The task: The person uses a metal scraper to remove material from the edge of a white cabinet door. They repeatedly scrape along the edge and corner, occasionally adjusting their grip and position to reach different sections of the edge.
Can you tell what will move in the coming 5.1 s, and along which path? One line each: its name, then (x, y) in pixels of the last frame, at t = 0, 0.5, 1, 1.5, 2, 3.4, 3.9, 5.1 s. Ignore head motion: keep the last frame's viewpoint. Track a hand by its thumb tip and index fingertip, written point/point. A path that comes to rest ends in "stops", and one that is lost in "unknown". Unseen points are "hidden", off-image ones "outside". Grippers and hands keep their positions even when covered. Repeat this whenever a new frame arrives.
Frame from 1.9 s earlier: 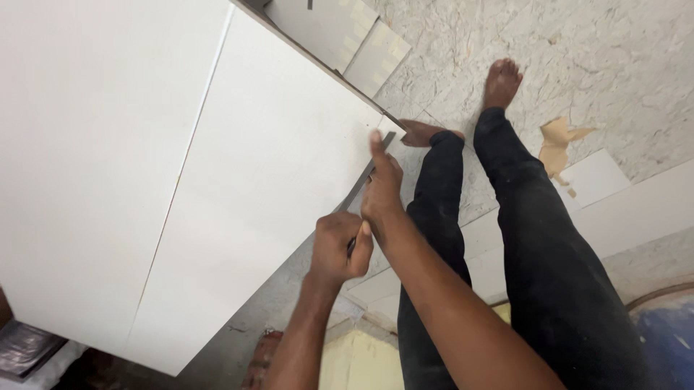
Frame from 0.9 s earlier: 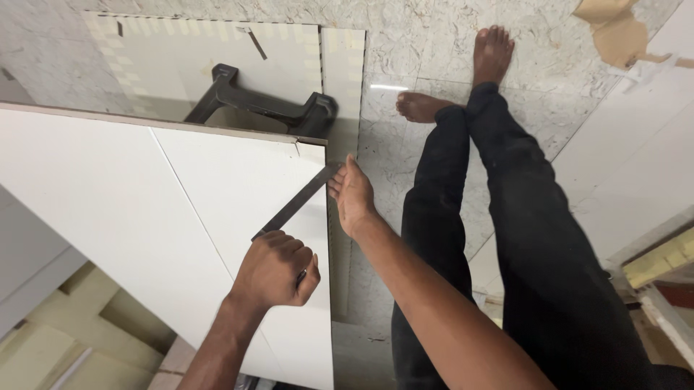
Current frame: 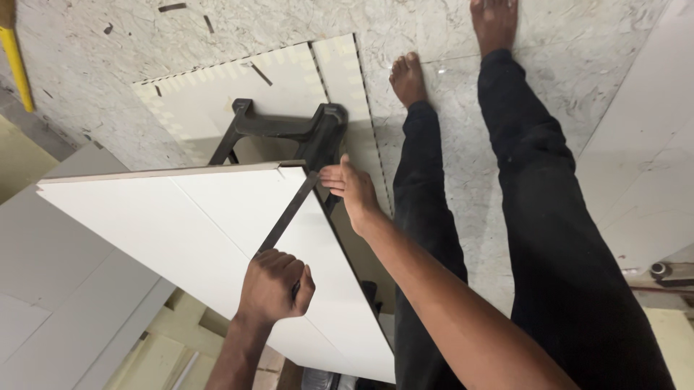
flat metal file (scraper): (285, 219) (262, 213) (262, 210) (234, 218) (248, 233) (267, 213) (265, 208) (243, 238)
left hand: (305, 267)/(288, 286) (264, 264)/(244, 276) (249, 264)/(228, 274) (234, 269)/(225, 289) (251, 283)/(241, 303) (253, 265)/(239, 275) (247, 257)/(230, 265) (237, 295)/(220, 307)
right hand: (347, 156)/(322, 172) (334, 148)/(305, 163) (344, 140)/(328, 152) (296, 178)/(284, 158) (289, 171)/(291, 172) (340, 150)/(318, 161) (340, 148)/(337, 156) (321, 184)/(299, 170)

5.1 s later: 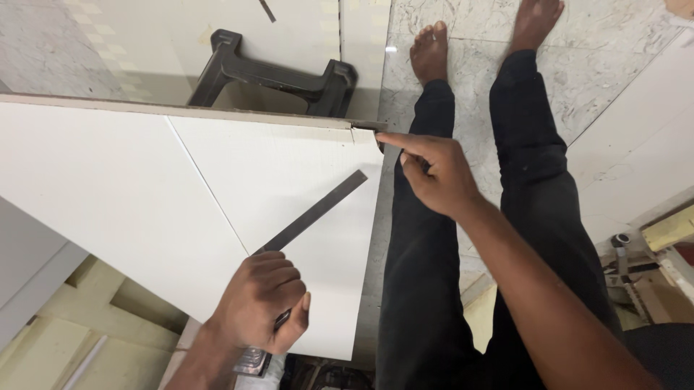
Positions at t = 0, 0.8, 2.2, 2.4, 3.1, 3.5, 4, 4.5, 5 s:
flat metal file (scraper): (307, 219) (322, 186) (306, 186) (302, 217) (335, 250) (325, 209) (331, 199) (331, 202) (330, 233)
left hand: (302, 296)/(277, 311) (321, 255)/(295, 269) (310, 265)/(284, 276) (305, 297)/(290, 310) (341, 324)/(326, 345) (321, 270)/(314, 299) (330, 254)/(329, 279) (332, 250)/(333, 276) (338, 249)/(337, 275)
right hand: (406, 157)/(383, 136) (406, 104)/(403, 142) (420, 85)/(379, 117) (378, 138)/(378, 121) (368, 141)/(364, 125) (446, 89)/(454, 91) (422, 108)/(423, 110) (420, 90)/(413, 103) (277, 187)/(310, 201)

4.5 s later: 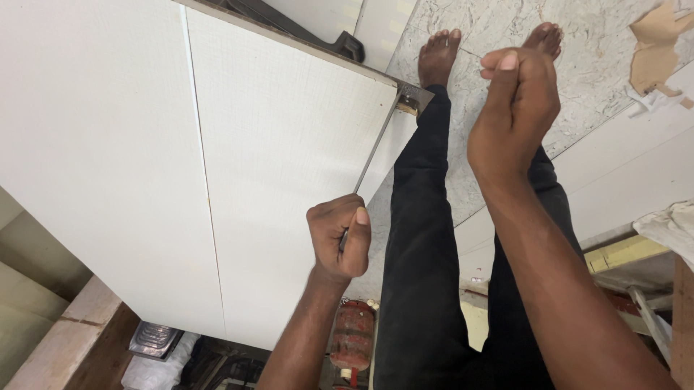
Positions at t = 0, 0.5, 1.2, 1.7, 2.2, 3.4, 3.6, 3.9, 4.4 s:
flat metal file (scraper): (371, 157) (361, 191) (389, 108) (392, 107) (390, 108) (384, 108) (364, 141) (336, 188) (348, 201)
left hand: (362, 209)/(351, 239) (369, 208)/(356, 238) (363, 207)/(350, 236) (366, 208)/(354, 235) (368, 210)/(354, 233) (380, 199)/(384, 230) (375, 208)/(370, 239) (305, 260)/(298, 301) (323, 264)/(322, 300)
right hand: (511, 56)/(489, 72) (315, 124)/(345, 151) (305, 119)/(337, 153) (310, 118)/(341, 153) (308, 122)/(340, 155) (302, 129)/(340, 154) (314, 132)/(350, 156) (456, 87)/(453, 83) (387, 107)/(399, 100)

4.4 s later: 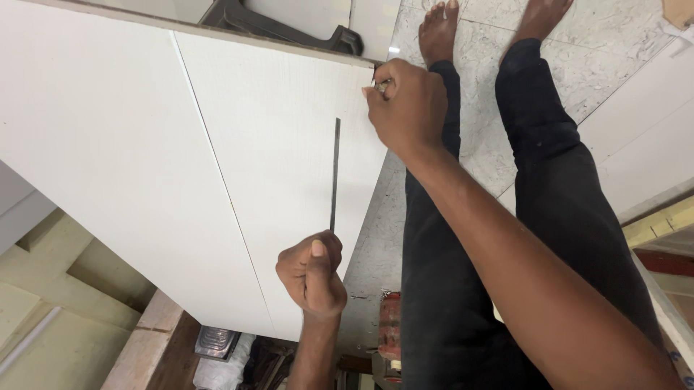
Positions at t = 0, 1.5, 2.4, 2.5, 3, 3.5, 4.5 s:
flat metal file (scraper): (334, 184) (315, 154) (338, 171) (352, 196) (362, 210) (349, 209) (340, 153)
left hand: (315, 244)/(322, 279) (355, 206)/(329, 223) (366, 246)/(345, 262) (369, 280)/(350, 295) (376, 282)/(356, 304) (367, 277)/(352, 299) (387, 208)/(368, 228)
right hand: (367, 89)/(378, 81) (309, 98)/(338, 123) (349, 107)/(363, 126) (402, 90)/(410, 94) (373, 91)/(377, 78) (371, 81)/(376, 83) (356, 109)/(352, 100)

